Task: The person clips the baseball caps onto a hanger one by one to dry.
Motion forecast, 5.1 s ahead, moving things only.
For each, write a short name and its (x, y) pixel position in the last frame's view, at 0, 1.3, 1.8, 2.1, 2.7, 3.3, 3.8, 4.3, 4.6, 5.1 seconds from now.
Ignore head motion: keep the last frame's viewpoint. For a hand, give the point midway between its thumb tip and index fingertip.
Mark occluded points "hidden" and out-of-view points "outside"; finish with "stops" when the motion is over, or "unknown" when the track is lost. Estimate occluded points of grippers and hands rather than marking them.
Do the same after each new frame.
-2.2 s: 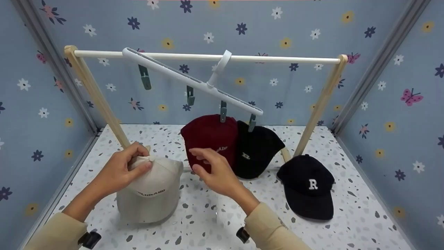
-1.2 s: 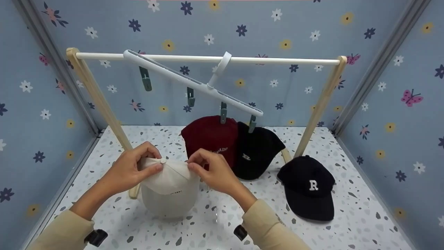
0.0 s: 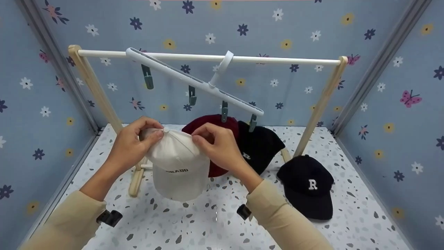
white baseball cap: (178, 165) (184, 148) (186, 147) (189, 147) (190, 147) (191, 149) (195, 151) (194, 151) (193, 149) (191, 146)
white hanger with green clips: (195, 83) (197, 83) (197, 85) (201, 88) (204, 90) (204, 92) (207, 93) (207, 93) (205, 92) (204, 88)
left hand: (158, 128) (169, 108) (172, 109) (173, 110) (174, 113) (176, 114) (179, 115) (179, 111) (177, 110) (174, 108)
right hand: (189, 134) (187, 91) (182, 95) (183, 96) (186, 98) (187, 100) (190, 103) (188, 100) (186, 101) (192, 106)

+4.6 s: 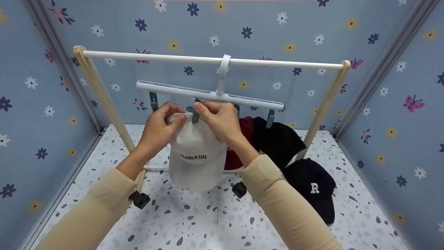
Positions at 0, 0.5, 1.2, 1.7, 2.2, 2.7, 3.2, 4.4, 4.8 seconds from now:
white baseball cap: (197, 151) (196, 148) (202, 147) (204, 137) stops
navy baseball cap with large white R: (312, 187) (312, 187) (312, 187) (312, 187) (312, 187) (312, 187) (316, 187) (315, 194) (317, 196)
left hand: (181, 112) (178, 110) (172, 110) (167, 122) (191, 144) (221, 158) (244, 169) (266, 169) (268, 169)
right hand: (190, 103) (195, 108) (254, 128) (300, 141) (316, 153) (311, 158) (311, 156) (315, 163) (313, 165)

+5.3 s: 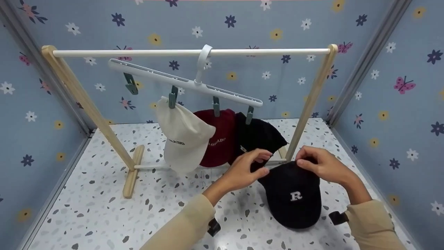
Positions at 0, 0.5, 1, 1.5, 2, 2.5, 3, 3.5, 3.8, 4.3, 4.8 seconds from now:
navy baseball cap with large white R: (292, 194) (275, 194) (261, 192) (251, 196) (231, 197) (207, 193) (193, 193) (173, 185) (162, 181) (149, 177) (145, 170)
left hand: (265, 159) (260, 164) (249, 162) (238, 162) (219, 162) (194, 155) (178, 153) (157, 144) (145, 138) (134, 133) (129, 125)
right hand: (291, 159) (276, 159) (267, 157) (257, 159) (240, 161) (215, 158) (199, 156) (178, 148) (166, 143) (155, 138) (150, 130)

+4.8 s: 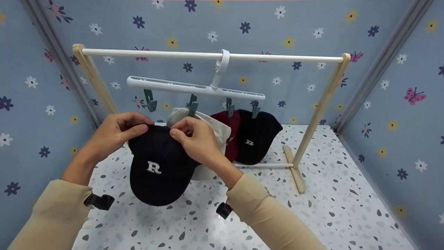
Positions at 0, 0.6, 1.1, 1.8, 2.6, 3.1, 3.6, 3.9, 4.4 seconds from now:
navy baseball cap with large white R: (161, 165) (164, 161) (177, 161) (179, 158) (176, 152) (176, 153) (173, 151) stops
white hanger with green clips: (197, 90) (197, 90) (197, 90) (201, 91) (202, 92) (203, 92) (204, 92) stops
left hand: (146, 122) (140, 110) (149, 96) (149, 96) (150, 95) (151, 99) (153, 101) stops
right hand: (167, 128) (163, 123) (164, 122) (165, 122) (165, 116) (165, 113) (168, 116) (178, 119) (216, 129)

